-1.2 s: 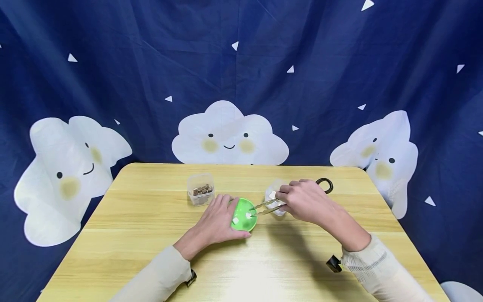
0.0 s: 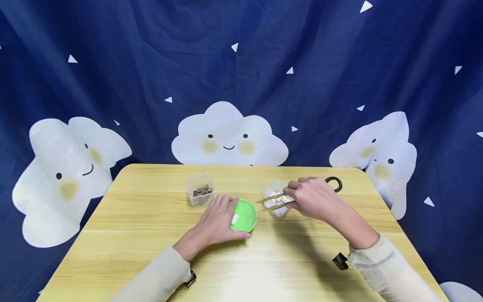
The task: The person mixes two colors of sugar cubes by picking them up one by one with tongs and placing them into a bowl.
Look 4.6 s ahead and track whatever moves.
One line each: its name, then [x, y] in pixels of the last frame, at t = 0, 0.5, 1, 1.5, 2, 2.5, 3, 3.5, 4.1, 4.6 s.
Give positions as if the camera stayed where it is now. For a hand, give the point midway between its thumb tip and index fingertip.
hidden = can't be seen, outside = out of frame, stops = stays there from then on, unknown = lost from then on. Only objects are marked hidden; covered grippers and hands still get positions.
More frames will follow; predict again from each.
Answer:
metal tongs with black loop: [296, 195] [304, 192] [307, 190] [312, 188] [314, 187] [310, 187] [306, 188] [302, 188] stops
right hand: [288, 202] [293, 199] [299, 196] [304, 193] [305, 190] [303, 184] [301, 186] [301, 188] stops

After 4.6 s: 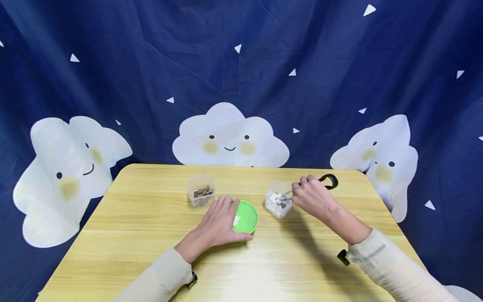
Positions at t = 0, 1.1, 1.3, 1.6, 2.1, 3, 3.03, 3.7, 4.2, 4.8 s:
metal tongs with black loop: [304, 190] [312, 188] [312, 188] [311, 189] [304, 192] [288, 203] [288, 203] [288, 204] [288, 203] [292, 198]
white sugar cube: [281, 200] [280, 195] [280, 195] [278, 196] [269, 200] [251, 214] [251, 214] [250, 214] [228, 228] [228, 228]
right hand: [303, 192] [307, 185] [307, 186] [305, 186] [297, 188] [280, 202] stops

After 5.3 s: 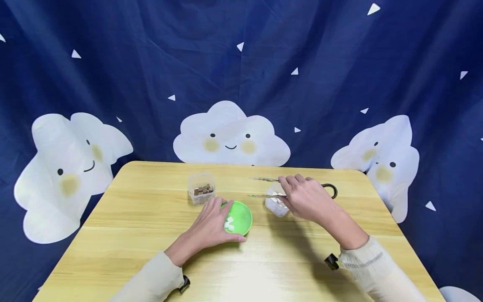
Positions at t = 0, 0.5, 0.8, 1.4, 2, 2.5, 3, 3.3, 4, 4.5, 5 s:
metal tongs with black loop: [293, 189] [280, 178] [271, 173] [247, 164] [229, 166] [217, 169] [217, 170] [218, 173] [224, 169] [227, 169] [233, 167]
right hand: [281, 189] [270, 181] [262, 178] [240, 167] [226, 172] [213, 172] [211, 174] [212, 175] [221, 171] [224, 171] [231, 171]

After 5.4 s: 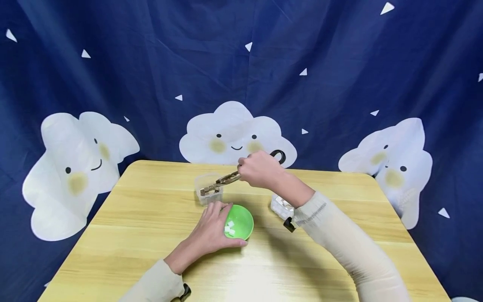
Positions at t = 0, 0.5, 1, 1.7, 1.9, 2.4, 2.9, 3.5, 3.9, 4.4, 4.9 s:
metal tongs with black loop: [248, 170] [260, 178] [270, 192] [276, 201] [276, 201] [275, 199] [275, 191] [263, 177] [251, 173] [241, 174] [231, 174]
brown sugar cube: [218, 182] [224, 189] [231, 202] [237, 225] stops
right hand: [243, 175] [253, 184] [262, 198] [270, 208] [270, 207] [269, 205] [269, 198] [256, 185] [244, 180] [236, 180] [230, 176]

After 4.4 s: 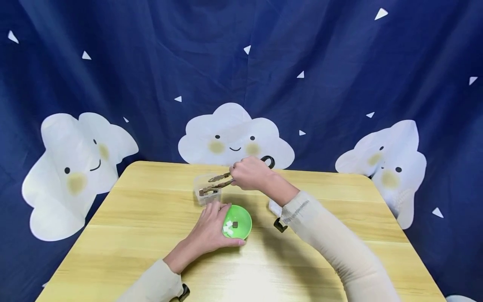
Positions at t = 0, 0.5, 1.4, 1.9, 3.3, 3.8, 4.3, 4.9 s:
metal tongs with black loop: [239, 174] [229, 175] [224, 177] [224, 177] [233, 173] [242, 173] [246, 177] [253, 180]
brown sugar cube: hidden hidden hidden [210, 192] [210, 185] [213, 184] [215, 185] [219, 184]
right hand: [235, 180] [229, 177] [221, 176] [219, 179] [231, 176] [238, 179] [242, 183] [248, 187]

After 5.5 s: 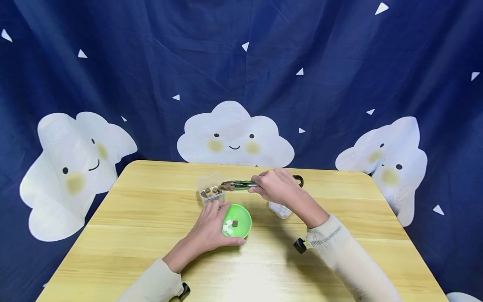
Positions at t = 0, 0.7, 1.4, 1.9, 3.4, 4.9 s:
metal tongs with black loop: [260, 184] [271, 194] [280, 206] [282, 210] [271, 190] [243, 176]
brown sugar cube: [223, 186] [230, 195] [236, 208] [238, 213] [236, 230] [236, 230]
right hand: [254, 190] [266, 200] [273, 213] [276, 218] [264, 195] [238, 183]

